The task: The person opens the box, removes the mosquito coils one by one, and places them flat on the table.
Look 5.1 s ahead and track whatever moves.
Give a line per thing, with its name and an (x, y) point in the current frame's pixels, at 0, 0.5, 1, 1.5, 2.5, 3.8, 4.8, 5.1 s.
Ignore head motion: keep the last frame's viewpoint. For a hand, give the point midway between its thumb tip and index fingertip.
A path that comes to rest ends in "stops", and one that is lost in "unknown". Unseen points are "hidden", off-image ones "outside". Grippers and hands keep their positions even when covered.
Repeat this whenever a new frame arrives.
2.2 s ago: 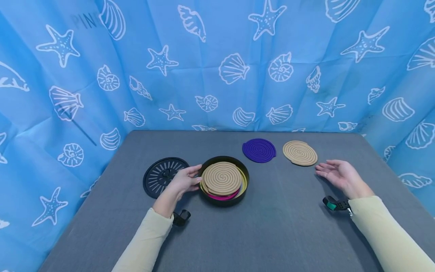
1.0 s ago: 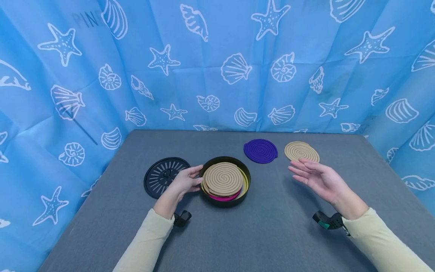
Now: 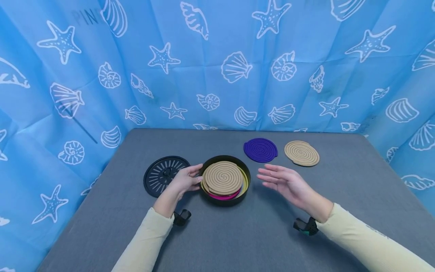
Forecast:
beige spiral mosquito coil: (223, 177) (223, 177) (223, 177) (223, 179) (221, 181) (222, 180) (231, 176) (238, 172)
right hand: (272, 168) (258, 166) (251, 161) (247, 160) (246, 162) (236, 167) (249, 168) (257, 164)

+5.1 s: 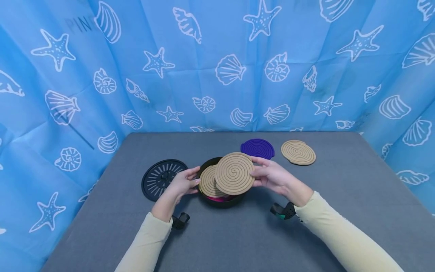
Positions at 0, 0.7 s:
beige spiral mosquito coil: (235, 173) (255, 161)
right hand: (253, 164) (275, 154)

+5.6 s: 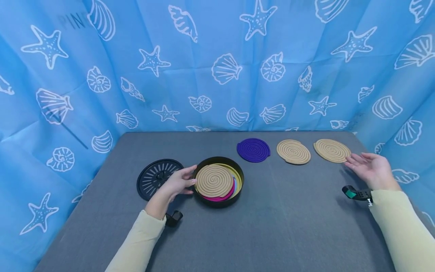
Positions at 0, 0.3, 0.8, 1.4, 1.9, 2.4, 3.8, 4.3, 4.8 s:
right hand: (367, 155) (357, 151) (340, 145) (316, 146) (296, 148) (279, 155) (239, 164) (235, 162) (236, 161)

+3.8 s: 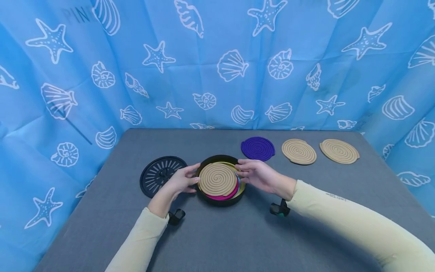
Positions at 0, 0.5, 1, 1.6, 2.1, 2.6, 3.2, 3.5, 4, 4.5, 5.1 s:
beige spiral mosquito coil: (217, 179) (217, 179) (217, 179) (217, 179) (217, 180) (218, 180) (227, 172) (239, 169) (260, 166) (275, 168) (273, 180)
right hand: (244, 164) (239, 161) (241, 161) (238, 160) (227, 168) (225, 174) (237, 165) (249, 162) (269, 158) (283, 160) (280, 172)

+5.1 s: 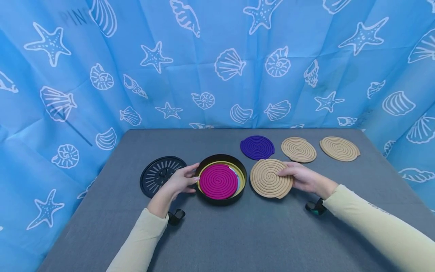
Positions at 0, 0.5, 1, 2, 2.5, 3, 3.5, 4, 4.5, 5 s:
beige spiral mosquito coil: (271, 178) (267, 182) (266, 183) (260, 188) stops
right hand: (279, 170) (275, 171) (281, 165) (285, 157) (263, 155) (245, 161) (239, 160) (239, 161) (239, 157) (231, 164)

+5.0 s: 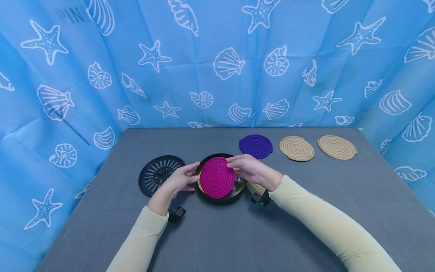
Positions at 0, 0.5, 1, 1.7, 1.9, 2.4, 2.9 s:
magenta spiral mosquito coil: (217, 178) (217, 177) (224, 173) (246, 170) (252, 169) (264, 167) hidden
right hand: (230, 163) (228, 168) (238, 164) (260, 161) (266, 159) (277, 158) unknown

